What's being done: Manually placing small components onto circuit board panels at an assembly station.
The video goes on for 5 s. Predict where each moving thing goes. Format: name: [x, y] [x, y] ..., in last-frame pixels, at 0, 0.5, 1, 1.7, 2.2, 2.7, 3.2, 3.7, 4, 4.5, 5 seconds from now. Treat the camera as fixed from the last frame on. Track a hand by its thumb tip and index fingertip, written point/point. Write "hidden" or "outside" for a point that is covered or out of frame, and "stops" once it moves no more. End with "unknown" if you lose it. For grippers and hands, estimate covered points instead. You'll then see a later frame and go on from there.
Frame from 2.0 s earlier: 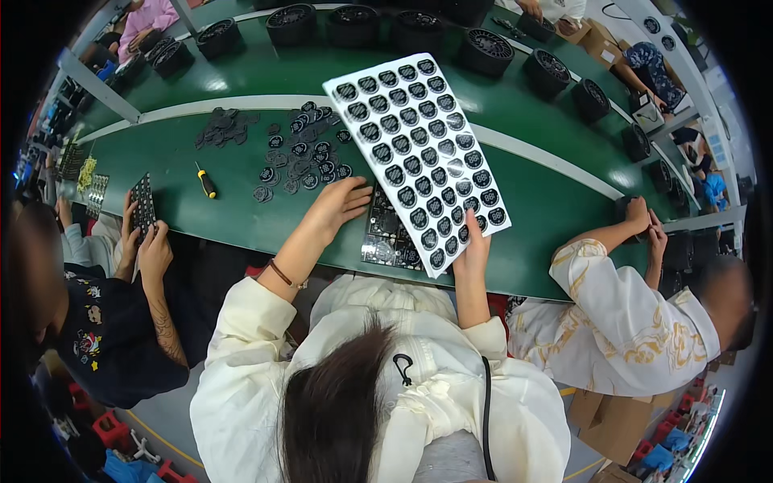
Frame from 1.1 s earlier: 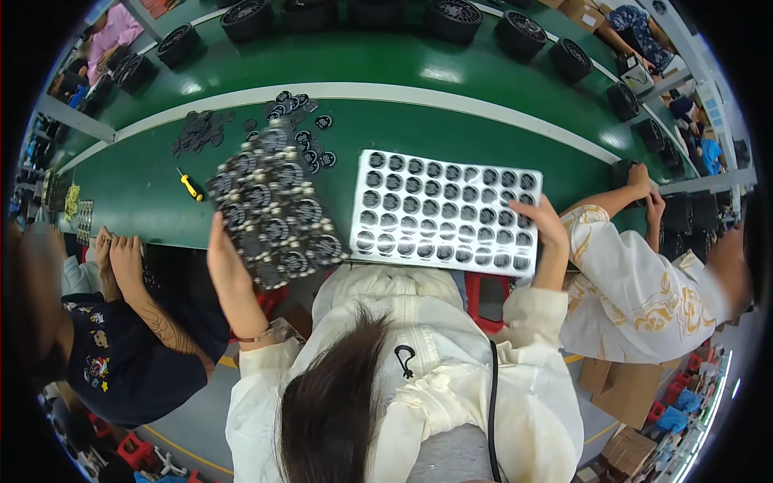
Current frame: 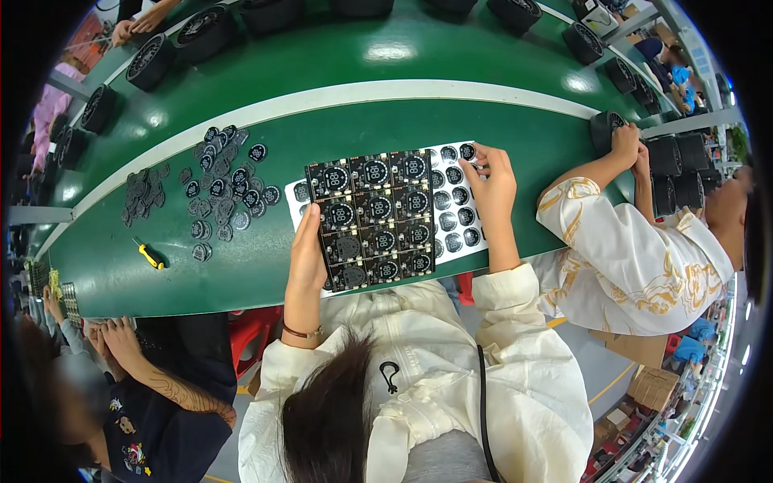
black circuit board panel: [373, 220] [371, 220] [372, 218] [367, 213] [384, 195] [387, 193] [386, 198] [377, 197] [378, 198] stops
round black display sticker: [466, 152] [466, 152] [463, 153] [438, 224] [375, 250] [376, 248] [374, 252] [361, 234] [359, 223] stops
left hand: [313, 206]/[328, 193] [310, 208]/[326, 194] [311, 207]/[327, 193] [294, 207]/[338, 193] [291, 201]/[365, 175] [289, 202]/[369, 175] [292, 208]/[369, 181] [295, 191]/[352, 172] [313, 189]/[350, 176] [319, 192]/[356, 181] [320, 192]/[359, 181]
right hand: [462, 161]/[475, 148] [463, 158]/[477, 147] [466, 159]/[475, 152] [450, 217]/[466, 201] [388, 253]/[400, 244] [388, 252]/[399, 243] [385, 251]/[396, 252] [464, 210]/[484, 192] [471, 191]/[480, 170] [468, 187]/[477, 164] [471, 186]/[482, 176]

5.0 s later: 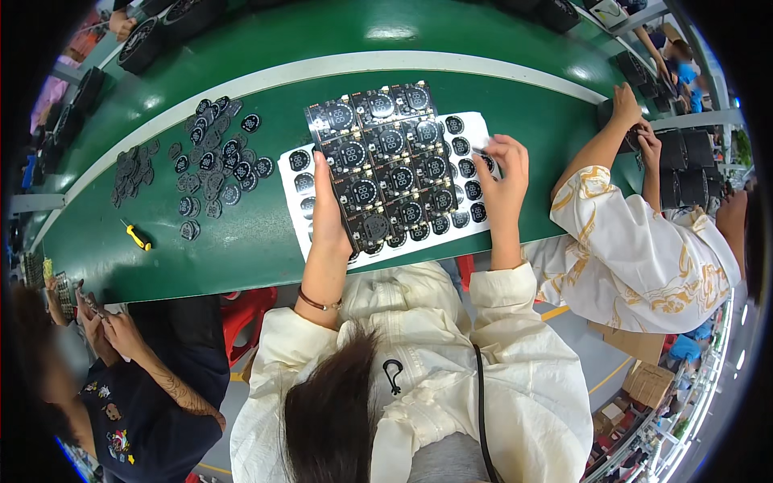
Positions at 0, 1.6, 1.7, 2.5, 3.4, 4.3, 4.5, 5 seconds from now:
black circuit board panel: [384, 165] [369, 151] [370, 151] [410, 104] outside hidden hidden hidden
round black display sticker: [482, 155] [378, 236] [376, 238] hidden hidden hidden hidden hidden
left hand: [316, 154]/[359, 143] [294, 145]/[372, 126] [296, 146]/[371, 126] [309, 153]/[339, 141] [126, 31]/[135, 25] [361, 239]/[350, 211] [386, 262]/[373, 221] [376, 255]/[358, 211]
right hand: [479, 154]/[492, 143] [400, 221]/[407, 209] [403, 222]/[414, 208] [478, 156]/[468, 154] [318, 121]/[314, 127] [531, 336]/[525, 318] [554, 462]/[552, 452] outside

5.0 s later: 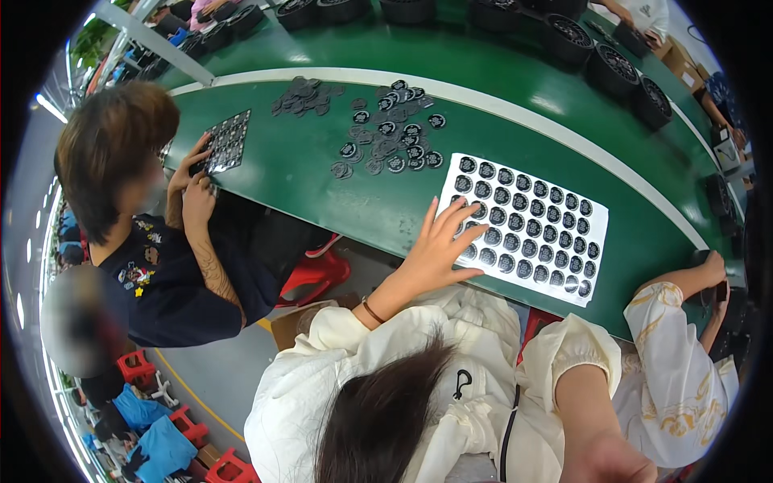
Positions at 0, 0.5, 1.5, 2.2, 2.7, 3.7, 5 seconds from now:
left hand: [478, 273]/[485, 228] [478, 270]/[482, 229] [446, 220]/[448, 204] [448, 218]/[446, 188] stops
right hand: outside outside outside [582, 260]/[599, 245] [581, 260]/[600, 246] [576, 223]/[591, 208] [568, 236]/[594, 214]

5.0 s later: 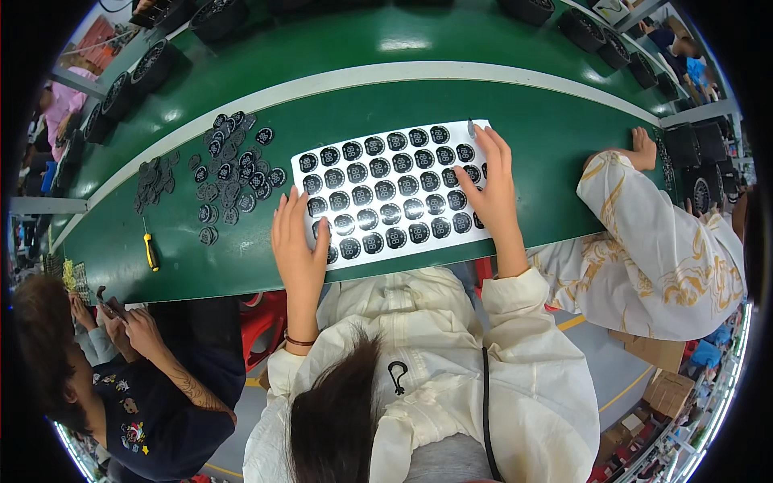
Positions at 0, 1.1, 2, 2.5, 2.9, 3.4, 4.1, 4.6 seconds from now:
black circuit board panel: [122, 272] [122, 272] [122, 272] [122, 272] [122, 272] [201, 223] [196, 227] [275, 378]
round black display sticker: [471, 128] [487, 128] [486, 132] [485, 134] [488, 134] [486, 134] [501, 134] [499, 138]

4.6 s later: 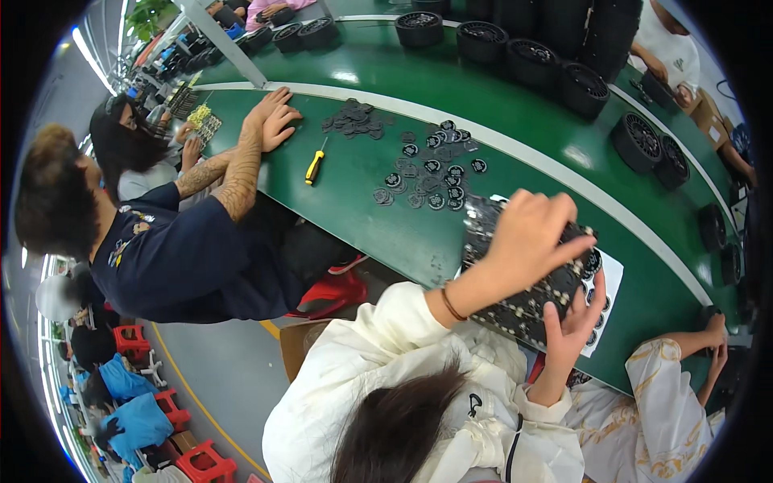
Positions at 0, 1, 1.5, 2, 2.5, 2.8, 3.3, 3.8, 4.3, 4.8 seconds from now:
black circuit board panel: [527, 275] [574, 258] [571, 255] [570, 258] [570, 258] [571, 258] [573, 260] [573, 259] [572, 260] [566, 260]
round black display sticker: [625, 268] [631, 266] [629, 238] [629, 247] [626, 249] [626, 250] [626, 252] [622, 244] [620, 244] [613, 231]
left hand: [582, 243]/[565, 218] [521, 188]/[575, 215] [509, 201]/[556, 226] [499, 208]/[551, 228] [491, 207]/[554, 227] [505, 219]/[550, 231] [496, 242]/[540, 243] [494, 204]/[550, 221] [494, 201]/[554, 222] [509, 203]/[552, 224]
right hand: [557, 300]/[602, 272] [649, 264]/[651, 262] [637, 250]/[642, 246] [631, 254]/[639, 247] [629, 256]/[636, 249] unknown

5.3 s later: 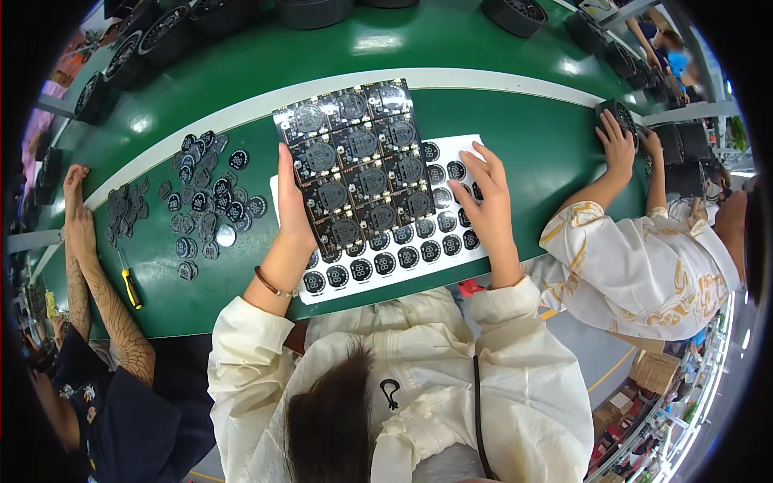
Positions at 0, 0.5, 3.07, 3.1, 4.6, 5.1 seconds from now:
round black display sticker: [391, 98] [395, 102] [416, 100] [416, 100] [410, 106] [405, 114]
round black display sticker: [455, 170] [455, 170] [420, 146] [420, 146] [417, 143] [410, 152]
left hand: [284, 144]/[334, 132] [285, 147]/[339, 135] [272, 156]/[336, 135] [272, 156]/[336, 135] [294, 147]/[348, 140] [298, 155]/[355, 148]
right hand: [456, 182]/[464, 157] [450, 184]/[464, 162] [432, 150]/[439, 142] [432, 150]/[439, 142] [464, 205]/[467, 180] [463, 217]/[469, 205]

